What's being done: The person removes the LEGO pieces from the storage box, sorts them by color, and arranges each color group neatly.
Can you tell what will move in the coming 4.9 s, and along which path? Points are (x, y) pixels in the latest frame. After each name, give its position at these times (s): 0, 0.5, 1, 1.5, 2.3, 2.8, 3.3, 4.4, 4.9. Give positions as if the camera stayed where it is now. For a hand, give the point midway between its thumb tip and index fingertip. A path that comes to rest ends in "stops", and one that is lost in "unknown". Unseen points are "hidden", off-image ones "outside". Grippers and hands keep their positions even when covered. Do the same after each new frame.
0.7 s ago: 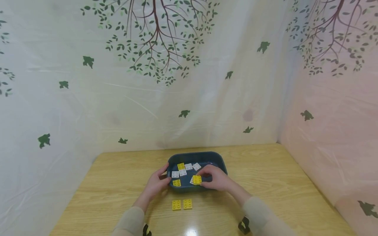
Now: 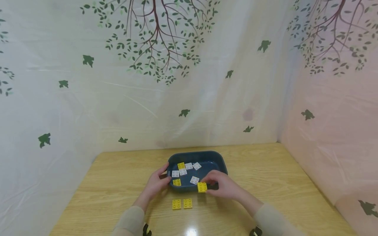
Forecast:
yellow LEGO brick: (202, 187) (201, 197) (201, 201) (200, 202) stops
right hand: (204, 188) (204, 197) (203, 201) (202, 202) (200, 202) (200, 201) (200, 201) (202, 199) (198, 190)

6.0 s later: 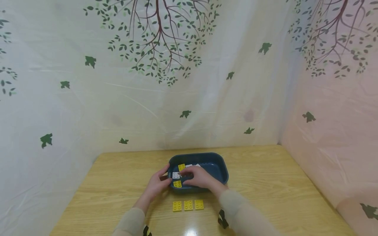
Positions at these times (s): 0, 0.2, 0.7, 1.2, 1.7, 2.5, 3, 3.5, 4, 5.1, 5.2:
yellow LEGO brick: (177, 184) (177, 184) (177, 184) (177, 184) (177, 184) (178, 184) (181, 179) (188, 178) (200, 182) (214, 200) (214, 203)
right hand: (181, 178) (179, 180) (179, 183) (178, 183) (179, 184) (180, 183) (183, 179) (190, 178) (201, 183) (215, 201) (215, 203)

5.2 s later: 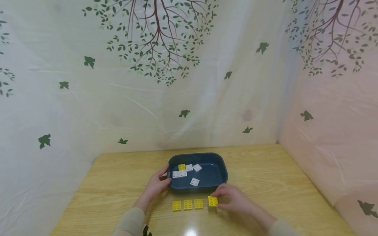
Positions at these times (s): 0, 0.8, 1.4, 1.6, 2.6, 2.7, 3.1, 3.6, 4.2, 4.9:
right hand: (214, 201) (213, 204) (212, 205) (211, 204) (201, 182) (198, 179) (190, 171) (185, 167) (182, 168) (185, 171)

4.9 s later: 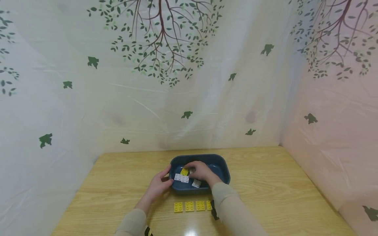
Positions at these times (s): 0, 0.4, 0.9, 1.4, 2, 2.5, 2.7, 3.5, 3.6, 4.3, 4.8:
yellow LEGO brick: (184, 172) (185, 172) (185, 172) (185, 172) (185, 169) (190, 168) (193, 170) (211, 184) (213, 187) (223, 201) (223, 204)
right hand: (186, 172) (187, 171) (185, 171) (186, 172) (187, 169) (191, 168) (195, 170) (212, 185) (215, 187) (224, 201) (224, 203)

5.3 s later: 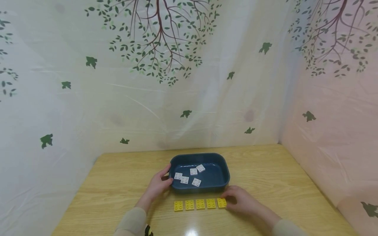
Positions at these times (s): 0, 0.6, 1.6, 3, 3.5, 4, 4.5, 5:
right hand: (223, 202) (223, 197) (200, 178) (196, 182) (197, 183) (197, 182) (197, 178) (195, 178)

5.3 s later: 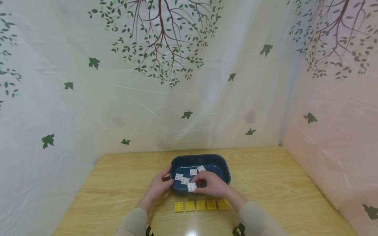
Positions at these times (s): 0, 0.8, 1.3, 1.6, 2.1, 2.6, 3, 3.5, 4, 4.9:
white LEGO brick: (192, 187) (186, 202) (180, 214) (178, 218) (178, 221) stops
right hand: (193, 187) (187, 203) (181, 215) (179, 218) (179, 222) (180, 223) (179, 205) (183, 179) (184, 173) (185, 180)

